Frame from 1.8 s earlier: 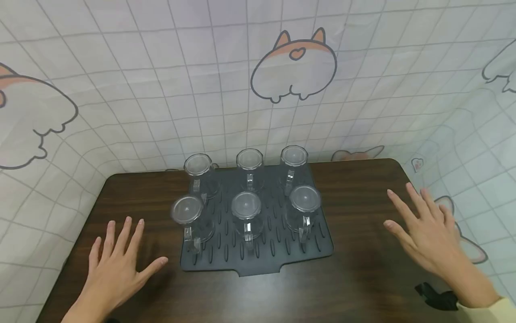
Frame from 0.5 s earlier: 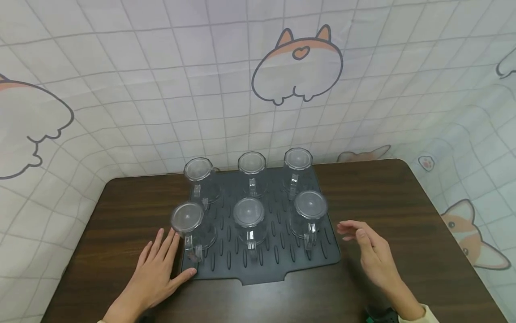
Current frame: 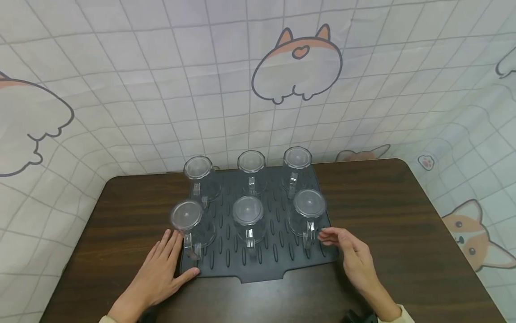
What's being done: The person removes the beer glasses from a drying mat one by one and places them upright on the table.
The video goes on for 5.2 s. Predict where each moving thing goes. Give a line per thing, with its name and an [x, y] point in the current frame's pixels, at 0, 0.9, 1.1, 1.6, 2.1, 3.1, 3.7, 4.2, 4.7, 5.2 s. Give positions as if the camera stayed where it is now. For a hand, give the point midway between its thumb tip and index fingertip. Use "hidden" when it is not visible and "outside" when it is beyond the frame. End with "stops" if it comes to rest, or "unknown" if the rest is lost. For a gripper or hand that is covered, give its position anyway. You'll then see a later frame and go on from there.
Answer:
clear beer mug with handle: [307, 214] [307, 214] [307, 214] [307, 214] [307, 213] [309, 211] [309, 207] [310, 202] [316, 189] [313, 192]
left hand: [192, 246] [195, 243] [195, 244] [196, 246] [196, 246] [196, 246] [194, 242] [179, 229] [177, 213] [191, 205]
right hand: [327, 230] [316, 231] [314, 232] [309, 234] [305, 235] [311, 233] [315, 230] [320, 227] [324, 218] [318, 221]

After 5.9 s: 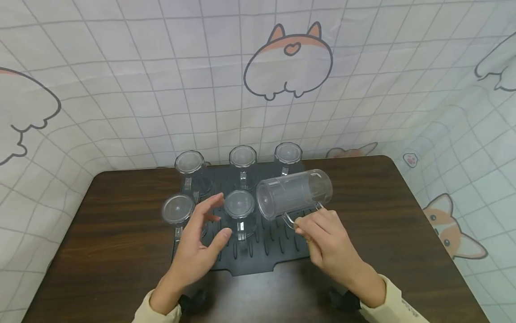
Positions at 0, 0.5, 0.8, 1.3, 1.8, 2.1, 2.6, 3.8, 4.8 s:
clear beer mug with handle: [294, 194] [287, 202] [285, 205] [279, 209] [280, 212] [278, 211] [277, 208] [282, 202] [285, 202]
left hand: [226, 211] [244, 214] [254, 216] [256, 217] [257, 221] [257, 221] [252, 218] [256, 215] [259, 214]
right hand: [293, 226] [283, 236] [279, 240] [275, 246] [276, 249] [277, 249] [296, 244] [308, 215] [310, 217]

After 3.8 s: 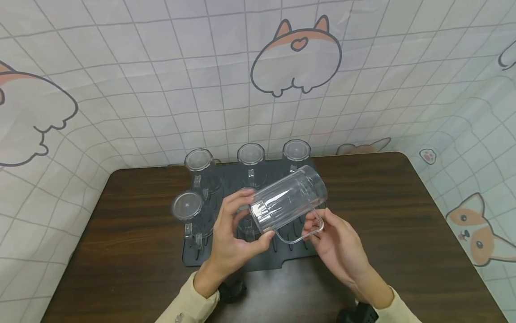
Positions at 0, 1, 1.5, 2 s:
clear beer mug with handle: [288, 199] [291, 199] [293, 199] [300, 193]
left hand: [261, 212] [265, 211] [263, 210] [241, 201]
right hand: [315, 213] [317, 215] [321, 216] [330, 213]

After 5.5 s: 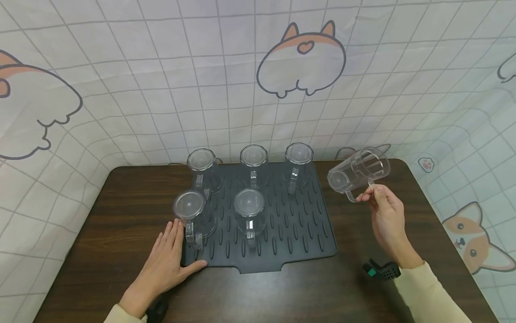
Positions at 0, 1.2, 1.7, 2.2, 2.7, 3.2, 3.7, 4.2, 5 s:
right hand: [366, 188] [356, 187] [355, 185] [352, 182] [362, 179] [369, 184] [321, 205] [279, 220] [253, 228]

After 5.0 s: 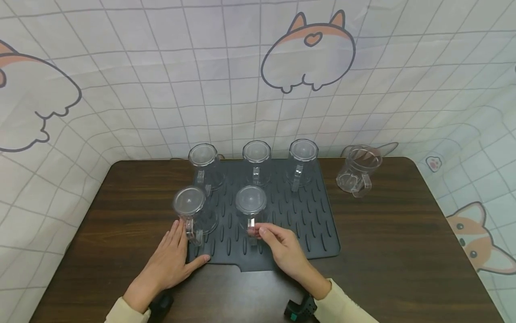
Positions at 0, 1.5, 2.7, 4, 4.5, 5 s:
clear beer mug with handle: [252, 209] [252, 211] [270, 204] [287, 183] [291, 186] [291, 190]
right hand: [254, 226] [251, 236] [273, 231] [296, 216] [294, 220] [291, 224]

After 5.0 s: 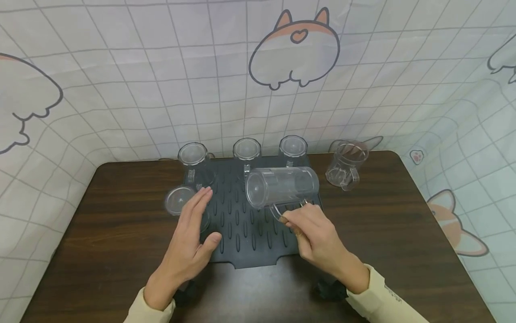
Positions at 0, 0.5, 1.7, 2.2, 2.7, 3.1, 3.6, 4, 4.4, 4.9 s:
clear beer mug with handle: [282, 187] [282, 195] [272, 209] [273, 212] [271, 211] [270, 206] [272, 206] [273, 204] [274, 206] [276, 206]
left hand: [217, 210] [238, 212] [250, 208] [254, 213] [252, 214] [252, 209] [251, 209] [253, 209] [255, 212] [257, 211]
right hand: [282, 219] [279, 226] [267, 242] [269, 244] [274, 242] [300, 220] [296, 218] stops

